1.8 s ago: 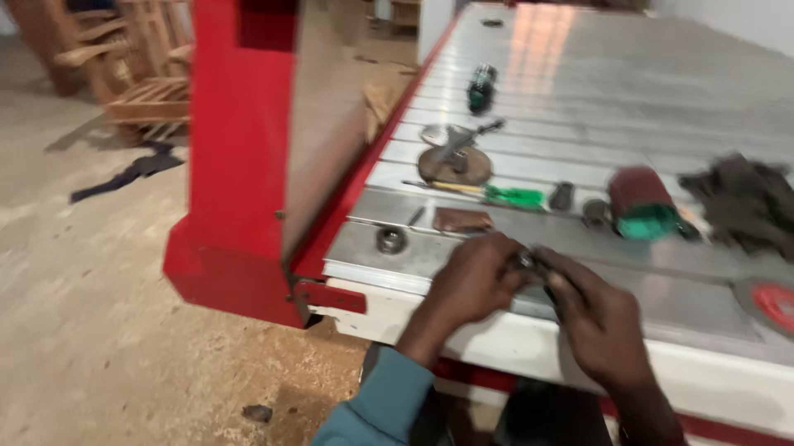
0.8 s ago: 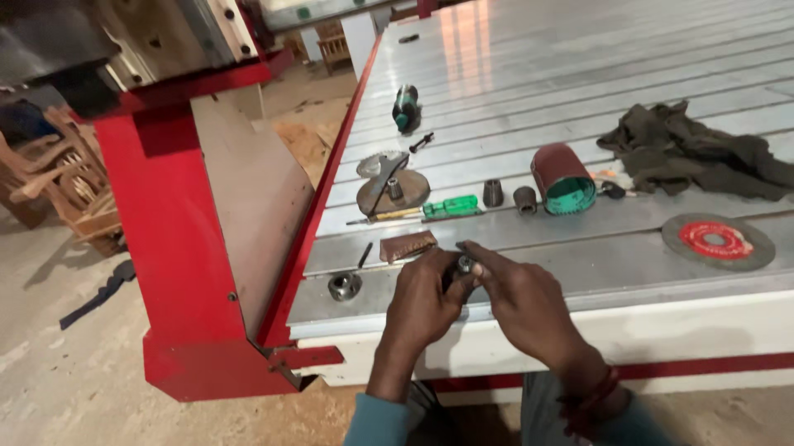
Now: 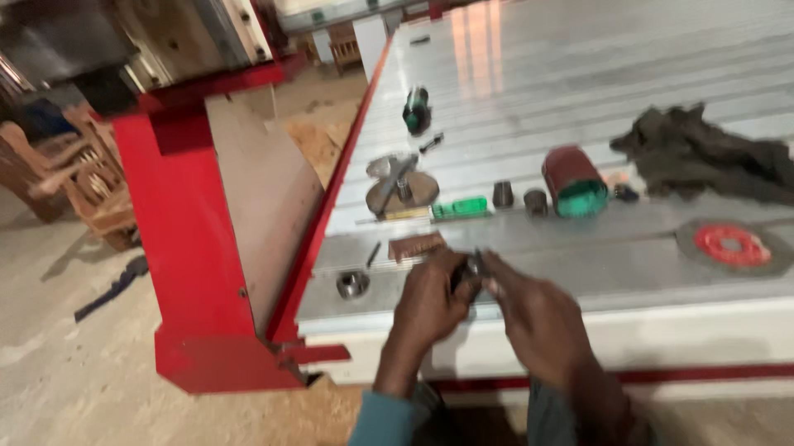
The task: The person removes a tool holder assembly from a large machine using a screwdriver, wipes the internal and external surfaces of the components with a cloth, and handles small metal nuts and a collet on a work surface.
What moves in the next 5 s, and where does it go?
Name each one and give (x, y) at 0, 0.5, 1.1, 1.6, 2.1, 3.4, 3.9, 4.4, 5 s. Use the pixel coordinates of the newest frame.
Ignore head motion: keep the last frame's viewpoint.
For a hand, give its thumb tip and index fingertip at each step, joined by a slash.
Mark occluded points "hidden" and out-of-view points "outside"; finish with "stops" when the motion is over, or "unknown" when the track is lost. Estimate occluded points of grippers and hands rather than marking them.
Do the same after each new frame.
dark grey sandpaper piece: (480, 263) (473, 248) (467, 251) (478, 261) (464, 248) (467, 244) (474, 262) (471, 248) (471, 261)
right hand: (488, 283)/(479, 250) (484, 266)/(476, 239) (482, 266)/(472, 243) (485, 280)/(480, 249) (480, 264)/(470, 239) (479, 266)/(472, 240) (481, 277)/(475, 245) (480, 271)/(476, 243) (481, 288)/(475, 253)

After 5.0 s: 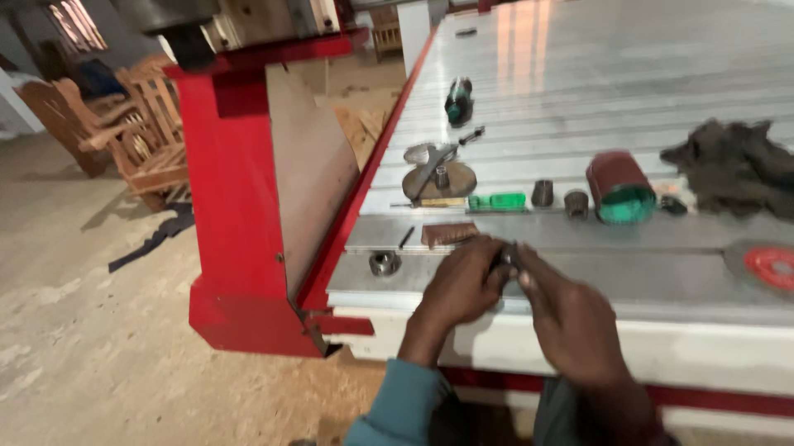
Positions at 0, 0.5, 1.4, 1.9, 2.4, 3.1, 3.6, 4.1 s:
dark grey sandpaper piece: (515, 254) (501, 239) (512, 250) (508, 241) (513, 246) (513, 258) (511, 238) (509, 255)
right hand: (522, 282)/(518, 246) (515, 258)/(507, 231) (523, 278)/(518, 246) (519, 256)/(509, 234) (526, 267)/(515, 237) (522, 278)/(515, 241) (528, 270)/(517, 235) (532, 282)/(519, 241)

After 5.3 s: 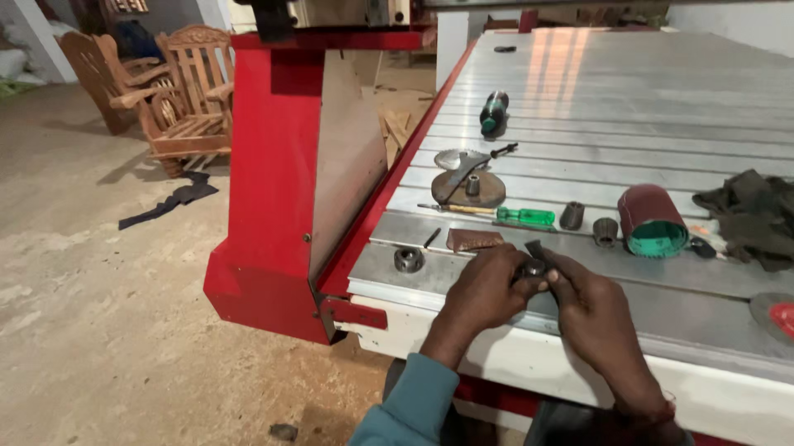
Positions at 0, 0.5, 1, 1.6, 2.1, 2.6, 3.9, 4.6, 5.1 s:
dark grey sandpaper piece: (537, 253) (537, 257) (554, 258) (572, 257) (540, 255) (543, 273) (535, 267) (529, 263) (529, 247)
left hand: (546, 282)/(529, 275) (536, 274)/(523, 265) (552, 277)/(524, 261) (539, 282)/(524, 269) (543, 282)/(520, 269) (533, 275)/(517, 262) stops
right hand: (555, 278)/(548, 248) (551, 286)/(542, 252) (554, 269)/(560, 257) (565, 270)/(571, 249) (549, 276)/(544, 245) (547, 290)/(544, 257) (542, 292)/(537, 258) (541, 295)/(539, 258) (538, 272)/(539, 245)

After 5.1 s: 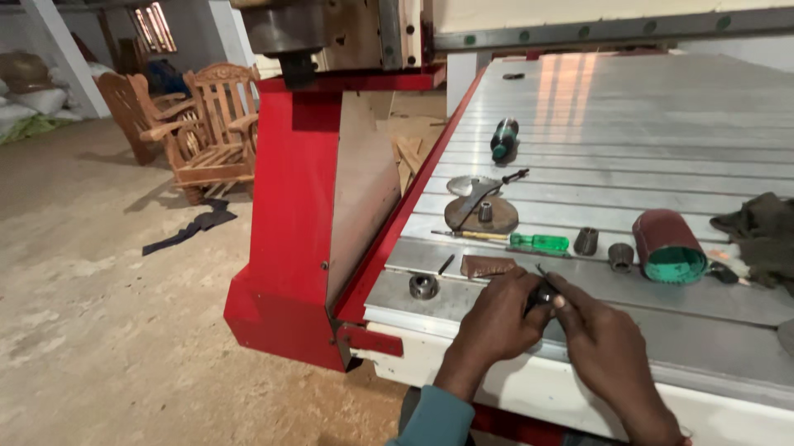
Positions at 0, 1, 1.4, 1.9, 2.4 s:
small metal collet: (543, 295) (540, 290) (550, 299) (525, 290) (531, 287)
dark grey sandpaper piece: (546, 278) (543, 276) (546, 290) (528, 297) (522, 280)
left hand: (548, 307)/(539, 298) (540, 307)/(539, 292) (554, 317)/(541, 304) (543, 290)/(534, 278) (546, 297)/(523, 294)
right hand: (556, 303)/(556, 276) (551, 308)/(551, 275) (560, 318)/(554, 288) (539, 324)/(538, 288) (544, 321)/(545, 287)

